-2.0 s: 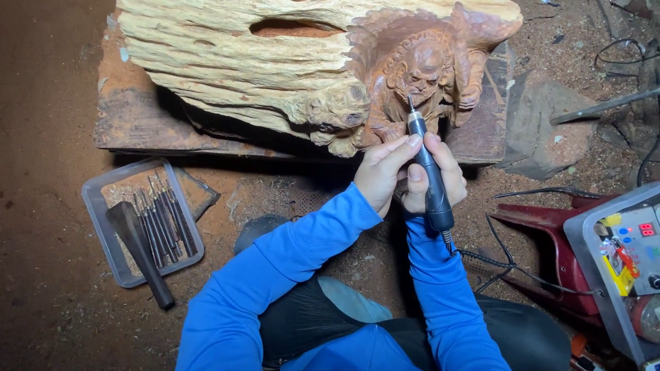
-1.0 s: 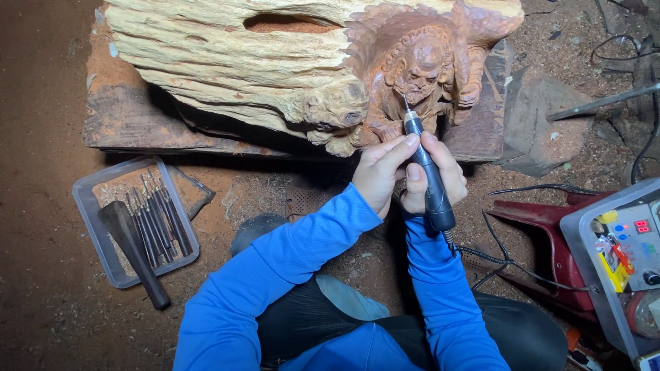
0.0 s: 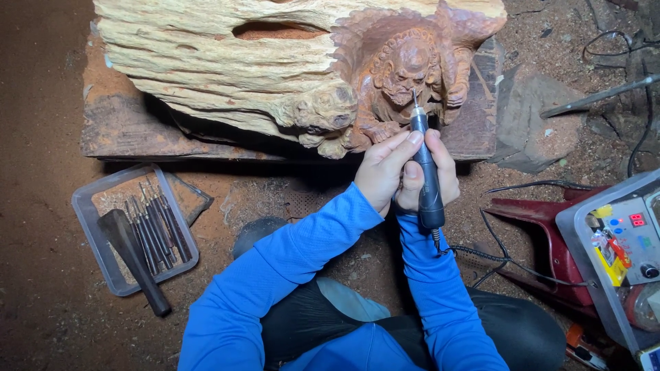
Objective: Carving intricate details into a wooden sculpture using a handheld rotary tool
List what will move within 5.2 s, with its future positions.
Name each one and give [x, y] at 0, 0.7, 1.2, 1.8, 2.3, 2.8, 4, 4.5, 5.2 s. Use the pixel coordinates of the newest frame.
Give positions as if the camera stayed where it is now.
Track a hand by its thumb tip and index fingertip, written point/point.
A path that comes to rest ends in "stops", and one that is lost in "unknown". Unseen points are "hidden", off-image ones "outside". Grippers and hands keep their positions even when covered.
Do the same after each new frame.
left hand: [420, 140]/[427, 137] [421, 142]/[427, 139] [407, 137]/[414, 136] [406, 138]/[413, 135] [401, 134]/[409, 131] [417, 147]/[424, 144] [426, 136]/[432, 132] [427, 129]/[433, 124] [423, 129]/[431, 127]
right hand: [412, 164]/[431, 137] [418, 151]/[432, 137] [398, 162]/[409, 139] [397, 163]/[410, 135] [393, 159]/[405, 133] [416, 175]/[428, 143] [411, 160]/[430, 134] [411, 157]/[429, 132] [406, 157]/[423, 129]

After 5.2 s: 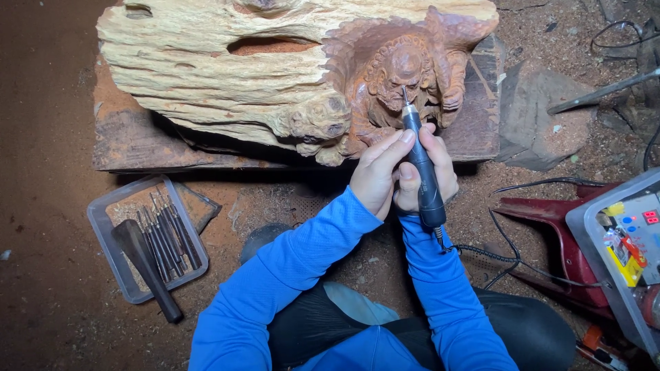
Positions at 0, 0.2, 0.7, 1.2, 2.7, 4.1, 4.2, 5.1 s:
black corded rotary carving tool: [422, 166] [422, 165] [425, 166] [425, 165] [465, 140] stops
left hand: [419, 132]/[429, 129] [419, 131]/[429, 128] [426, 134]/[434, 129] [427, 137]/[435, 131] [447, 121]/[443, 110] [449, 125]/[442, 112] stops
right hand: [404, 161]/[420, 131] [404, 161]/[421, 131] [410, 159]/[426, 130] [409, 159]/[426, 129] [464, 141]/[453, 112] [469, 140]/[457, 110] [471, 141]/[456, 110] [467, 144]/[454, 115]

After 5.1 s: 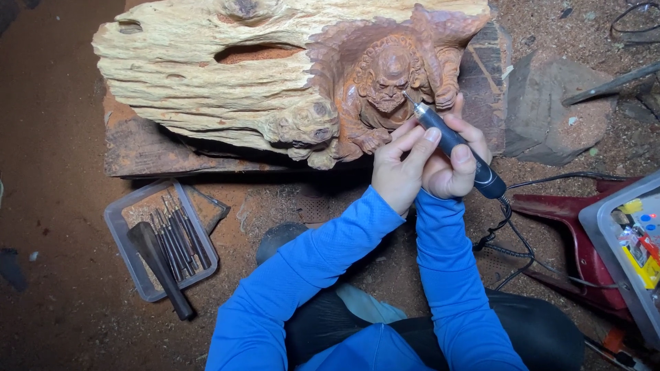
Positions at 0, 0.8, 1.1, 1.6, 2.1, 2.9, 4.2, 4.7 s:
black corded rotary carving tool: [457, 148] [415, 182] [410, 179] [414, 178] [412, 181] [408, 179] [414, 182] [416, 182]
left hand: [437, 132]/[433, 118] [402, 154]/[409, 142] [395, 154]/[404, 145] [401, 154]/[410, 146] [399, 156]/[409, 147] [393, 153]/[402, 144] [401, 157]/[410, 150] [404, 154]/[412, 143]
right hand: [460, 149]/[447, 117] [403, 187]/[415, 149] [394, 183]/[409, 147] [401, 182]/[414, 148] [398, 183]/[409, 150] [393, 180]/[403, 148] [397, 181]/[409, 150] [397, 178]/[410, 149]

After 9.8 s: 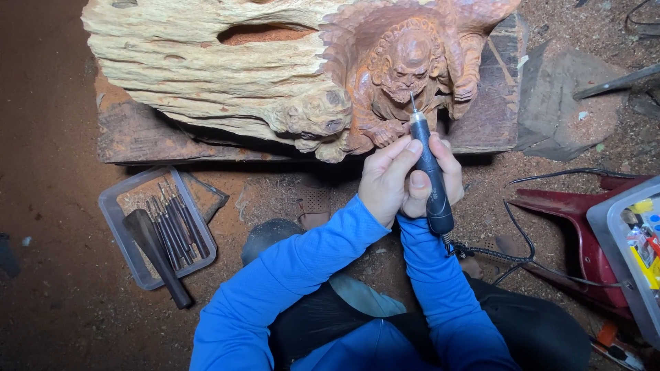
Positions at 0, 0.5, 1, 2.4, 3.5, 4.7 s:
black corded rotary carving tool: [429, 173] [429, 174] [425, 171] [454, 160] [484, 213] [468, 135]
left hand: [422, 147]/[429, 135] [420, 148]/[427, 136] [412, 145]/[421, 135] [437, 134]/[442, 120] [479, 156]/[497, 159] [458, 93]/[481, 91]
right hand: [409, 169]/[424, 137] [411, 172]/[422, 143] [417, 172]/[427, 140] [443, 163]/[448, 124] [455, 241]/[476, 210] [440, 162]/[450, 132]

